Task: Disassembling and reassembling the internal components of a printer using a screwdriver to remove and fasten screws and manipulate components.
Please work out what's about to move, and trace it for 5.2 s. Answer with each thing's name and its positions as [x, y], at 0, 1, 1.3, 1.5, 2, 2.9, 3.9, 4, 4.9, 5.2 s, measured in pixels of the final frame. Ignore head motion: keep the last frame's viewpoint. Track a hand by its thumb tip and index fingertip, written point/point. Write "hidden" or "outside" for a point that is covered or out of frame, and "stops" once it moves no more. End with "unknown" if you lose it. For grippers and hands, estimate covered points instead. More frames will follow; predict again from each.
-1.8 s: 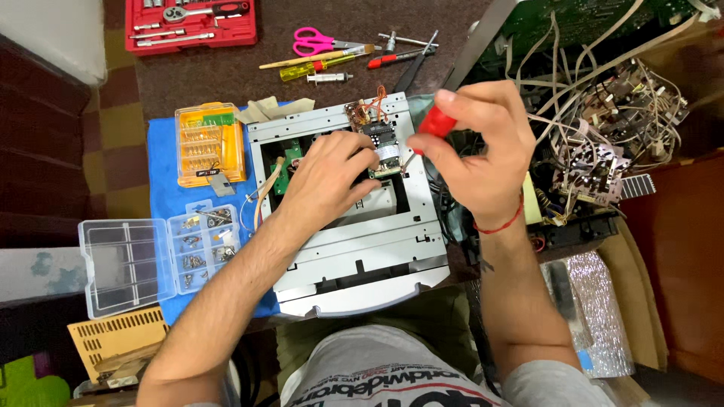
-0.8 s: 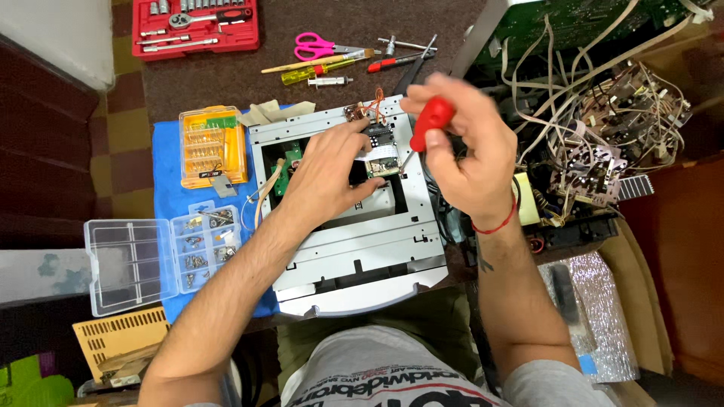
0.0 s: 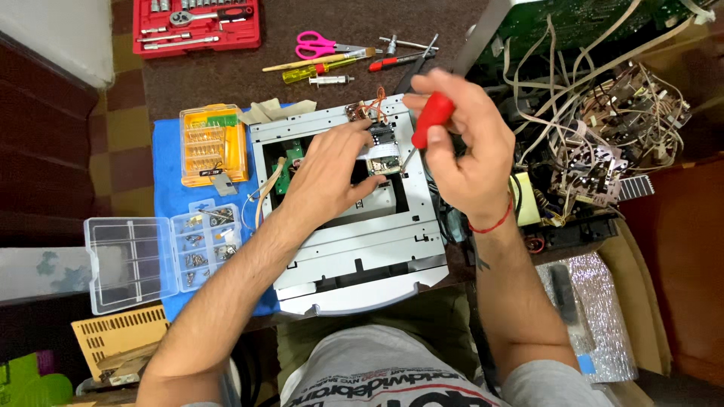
red-handled screwdriver: [429, 122] [430, 122] [425, 122] [425, 118] [428, 123] [430, 130] [430, 142] [426, 136] stops
left hand: [382, 180]/[369, 150] [384, 179]/[376, 143] [382, 178]/[377, 142] [382, 177]/[378, 142] [383, 177]/[380, 138] [383, 179]/[380, 139] stops
right hand: [439, 129]/[434, 79] [405, 118]/[435, 75] [407, 124]/[415, 84] [420, 120]/[434, 69] [443, 121]/[421, 87] [447, 125]/[424, 87] [403, 128]/[421, 102] [412, 125]/[427, 94] [429, 126]/[423, 85] [409, 121]/[425, 86]

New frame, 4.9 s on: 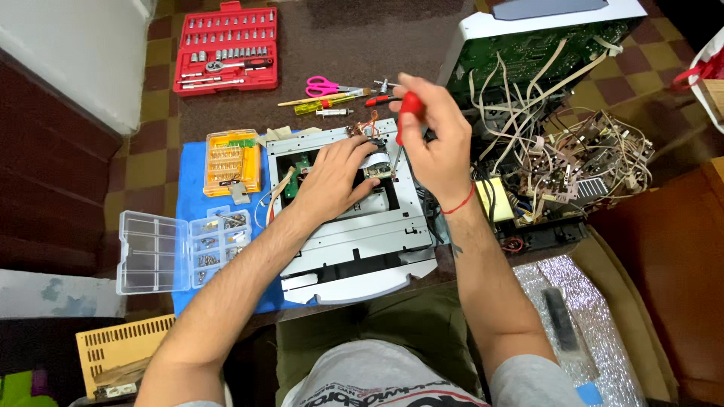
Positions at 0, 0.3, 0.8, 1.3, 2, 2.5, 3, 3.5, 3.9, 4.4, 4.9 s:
right hand: [407, 113]/[400, 79] [393, 111]/[402, 80] [416, 114]/[400, 84] [409, 107]/[389, 82] [412, 113]/[393, 84] [407, 110]/[387, 82] [391, 112]/[396, 80] [401, 113]/[408, 72] [409, 113]/[404, 77] [411, 110]/[394, 86] [390, 108]/[403, 75]

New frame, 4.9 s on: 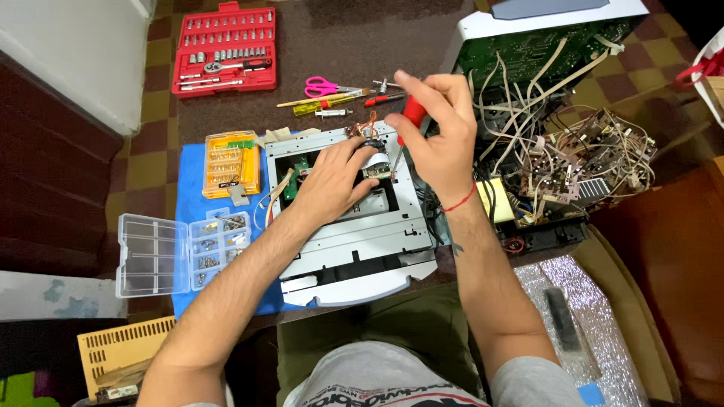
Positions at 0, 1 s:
right hand: [389, 110]/[402, 76] [408, 113]/[402, 80]

